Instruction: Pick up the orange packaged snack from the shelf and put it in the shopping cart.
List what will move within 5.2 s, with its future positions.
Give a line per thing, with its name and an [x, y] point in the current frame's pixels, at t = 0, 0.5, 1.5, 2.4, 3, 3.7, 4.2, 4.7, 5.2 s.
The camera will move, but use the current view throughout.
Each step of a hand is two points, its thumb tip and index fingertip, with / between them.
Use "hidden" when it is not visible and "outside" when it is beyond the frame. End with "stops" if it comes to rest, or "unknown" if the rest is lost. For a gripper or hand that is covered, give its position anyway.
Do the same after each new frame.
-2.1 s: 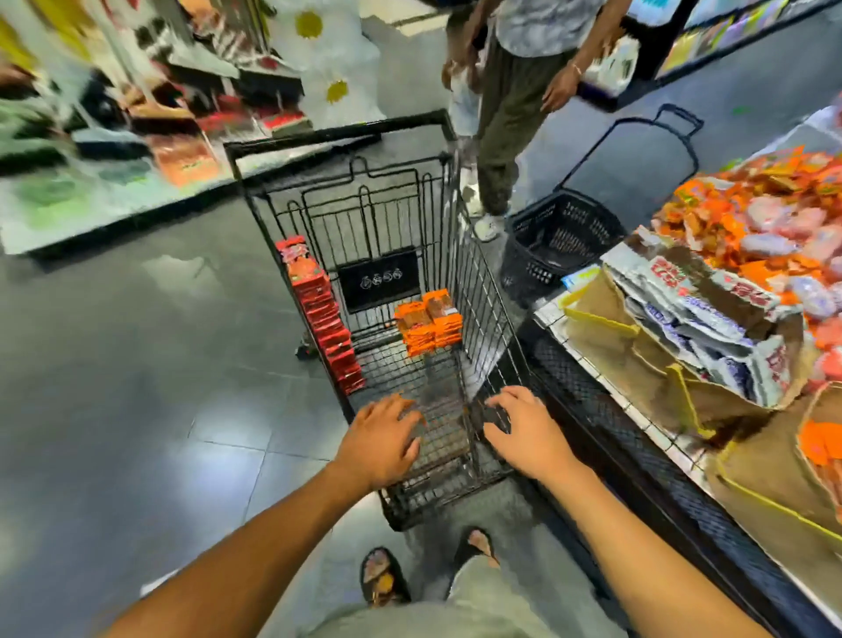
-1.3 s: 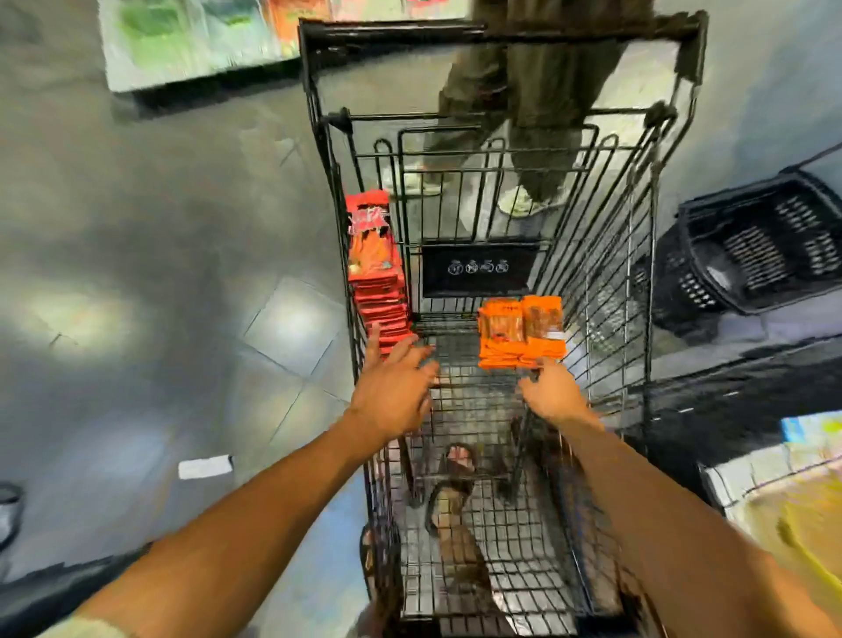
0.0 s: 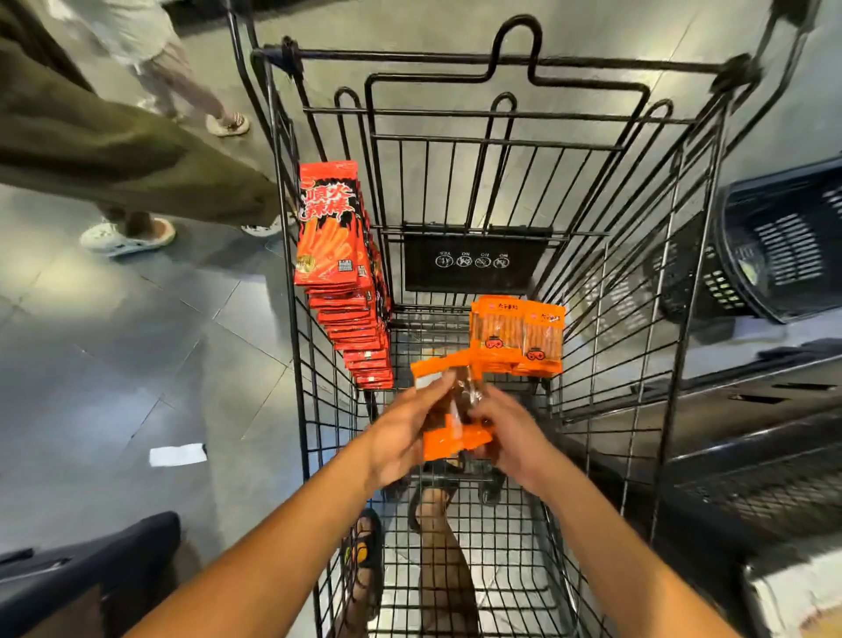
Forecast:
orange snack packets: [450, 403] [419, 405] [415, 417] outside hidden outside outside stops
orange snack packets: [496, 329] [494, 331] [506, 351] outside hidden outside outside stops
left hand: [453, 384]/[461, 389] [427, 388]/[428, 381] [416, 403]/[420, 391] outside unknown
right hand: [466, 407]/[452, 398] [478, 337]/[509, 321] [506, 359]/[497, 350] outside unknown

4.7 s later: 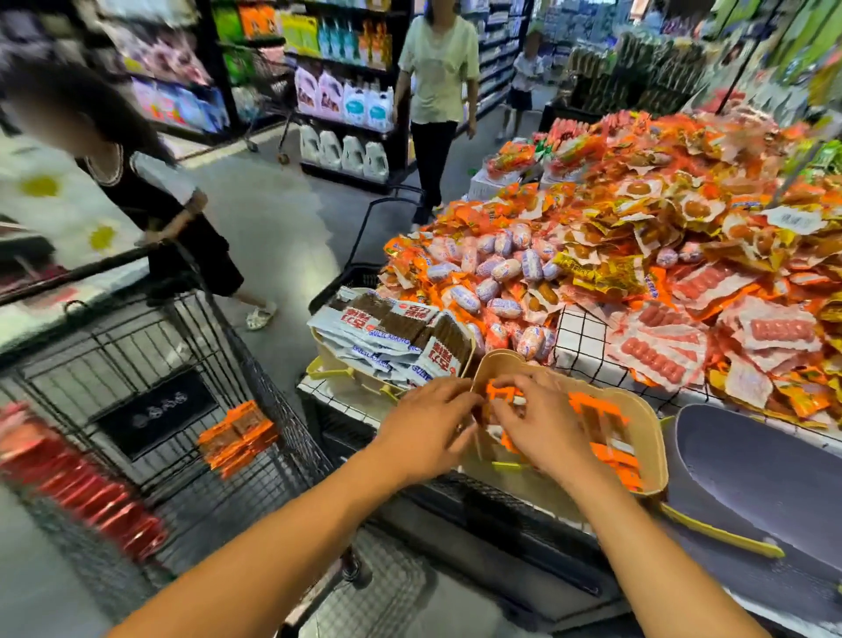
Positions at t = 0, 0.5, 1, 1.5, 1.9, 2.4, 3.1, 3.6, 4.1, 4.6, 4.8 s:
orange snack packets: hidden [215, 442] [215, 442] [215, 442] [211, 444] [208, 444] [150, 448] [147, 495] [154, 497] [142, 498] [121, 503]
orange snack packets: hidden [248, 420] [248, 420] [248, 420] [248, 420] [248, 420] [248, 420] [242, 418] [245, 419] [221, 422] [207, 442]
left hand: [473, 429]/[480, 399] [197, 543]/[202, 512] [95, 560]/[96, 531] [99, 506]/[96, 490] [94, 503]/[93, 494] [91, 502]/[94, 495] [143, 424]/[146, 452] [150, 471]/[152, 476] [153, 472]/[156, 483] [142, 474]/[150, 481] [127, 478]/[133, 484]
right hand: [497, 399]/[494, 384] [270, 493]/[267, 472] [191, 508]/[191, 492] [193, 457]/[198, 447] [201, 463]/[213, 437] [208, 450]/[213, 445] [145, 463]/[133, 448] [228, 430]/[243, 413] [237, 424]/[243, 403] [210, 424]/[213, 427] [195, 453]/[190, 444]

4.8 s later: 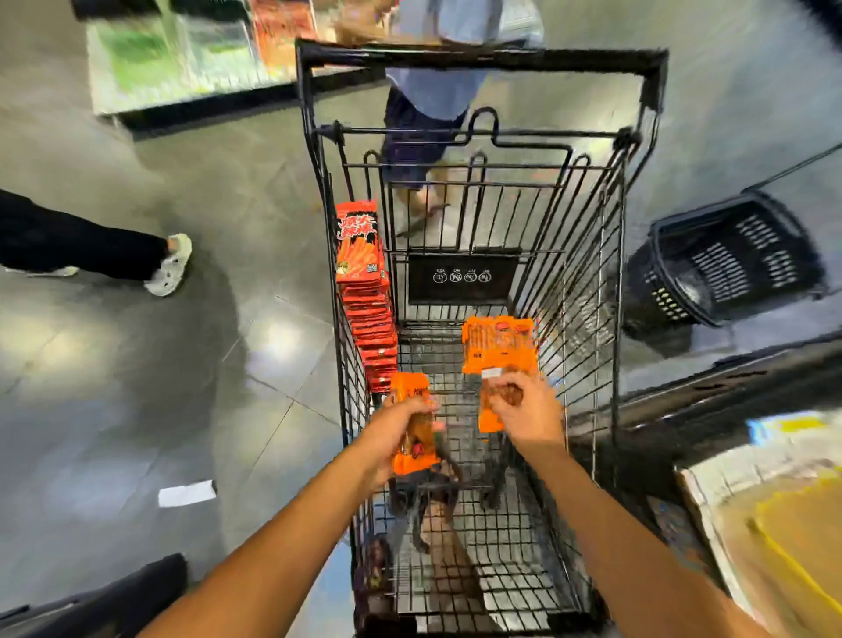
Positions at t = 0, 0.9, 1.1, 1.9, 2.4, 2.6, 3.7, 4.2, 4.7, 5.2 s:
orange snack packets: [413, 422] outside outside outside outside outside outside hidden hidden hidden
orange snack packets: [503, 389] outside outside outside outside outside outside hidden hidden hidden
left hand: [433, 408]/[430, 405] outside outside outside outside outside outside [389, 533]/[413, 478] [387, 447]/[400, 415] [394, 431]/[395, 414]
right hand: [491, 402]/[491, 384] outside outside outside outside outside outside [491, 548]/[497, 510] [486, 400]/[490, 389] [484, 352]/[520, 337]

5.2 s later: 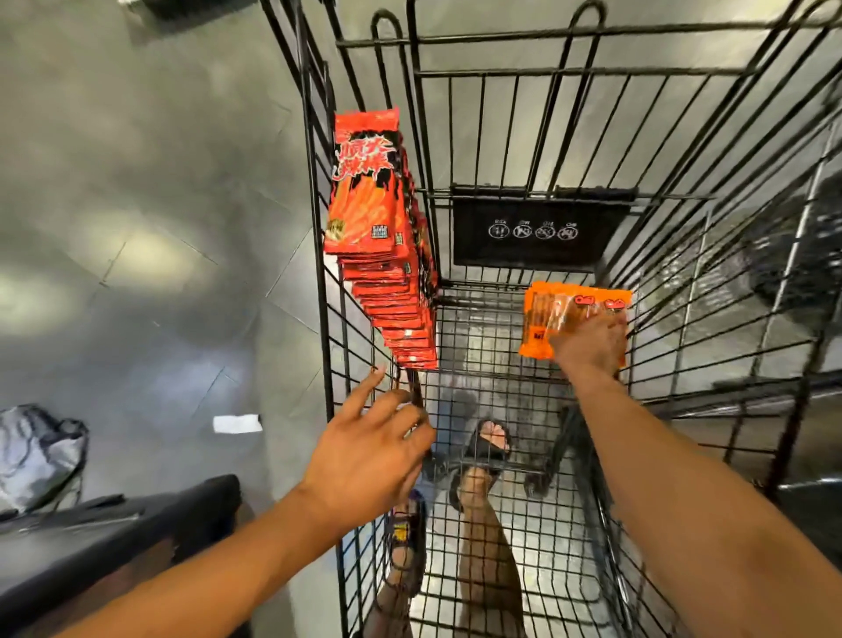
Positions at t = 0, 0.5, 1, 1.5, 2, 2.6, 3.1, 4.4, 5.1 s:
orange snack packets: [553, 320] [534, 318] [517, 346] [476, 399] [461, 414] [458, 420] [459, 430] outside hidden
orange snack packets: [608, 320] [608, 320] [608, 320] [608, 320] [599, 321] [588, 333] [565, 384] outside hidden
left hand: [410, 461]/[415, 435] [413, 456]/[416, 435] [443, 435]/[452, 406] [488, 399]/[485, 382] [471, 418]/[470, 391] [471, 425]/[469, 401] [456, 439]/[466, 417] outside unknown
right hand: [552, 336]/[608, 319] [540, 339]/[570, 309] [521, 360]/[525, 345] [571, 351]/[574, 337] [588, 346]/[631, 316] [576, 350]/[604, 347] [548, 400]/[563, 396] outside unknown

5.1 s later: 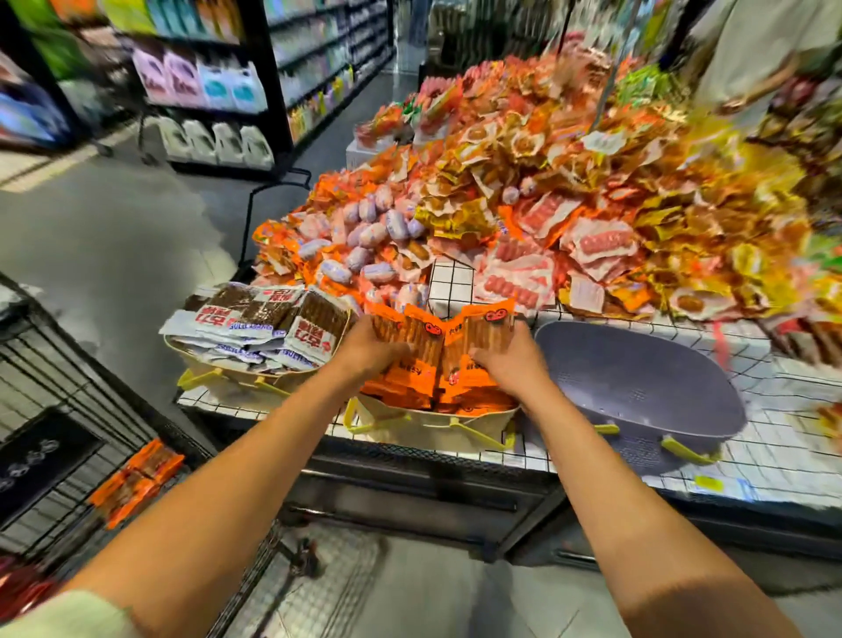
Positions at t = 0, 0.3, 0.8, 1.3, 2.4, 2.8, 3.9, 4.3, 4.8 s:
orange snack packets: [407, 347] [422, 357] [406, 360] stops
orange snack packets: hidden [122, 493] [122, 493] [122, 493] [122, 493] [118, 495] [45, 512] outside outside
orange snack packets: hidden hidden hidden hidden hidden hidden [14, 473] [14, 473] [90, 480]
left hand: [414, 351]/[400, 334] [414, 355]/[395, 312] [407, 375]/[403, 347] [251, 579]/[256, 549] outside outside outside outside outside
right hand: [470, 349]/[498, 329] [488, 356]/[506, 321] [470, 380]/[463, 367] [347, 563]/[331, 550] [92, 510]/[93, 505] [95, 504]/[122, 490] [19, 508]/[25, 502] [3, 542]/outside [114, 493]/[127, 481]

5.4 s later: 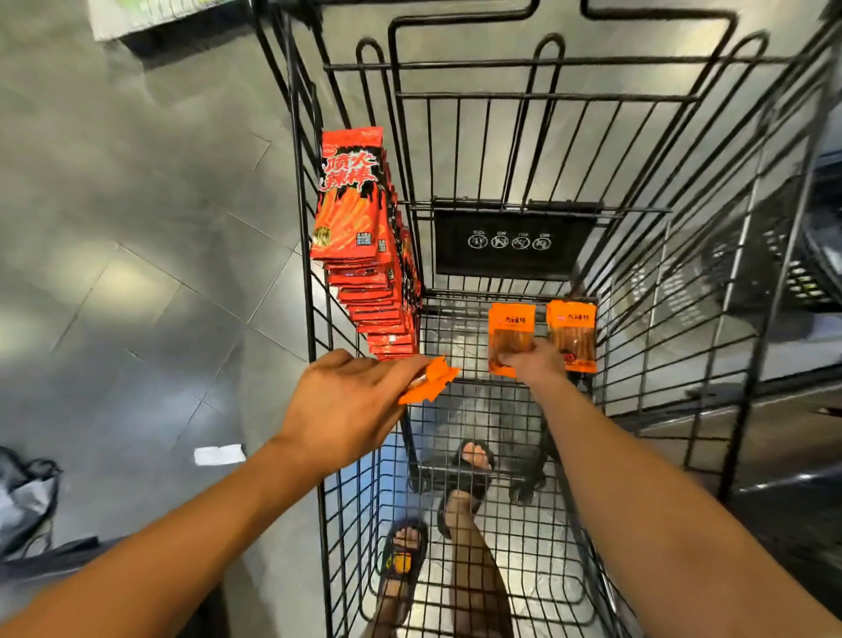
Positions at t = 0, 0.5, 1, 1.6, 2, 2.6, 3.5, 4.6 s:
orange snack packets: [424, 381] [382, 539] outside outside hidden hidden hidden hidden
orange snack packets: [510, 338] [519, 512] outside outside hidden hidden hidden hidden
left hand: [405, 402]/[423, 360] [386, 546]/[390, 501] outside outside unknown
right hand: [498, 357]/[510, 353] [497, 528]/[510, 499] outside outside unknown

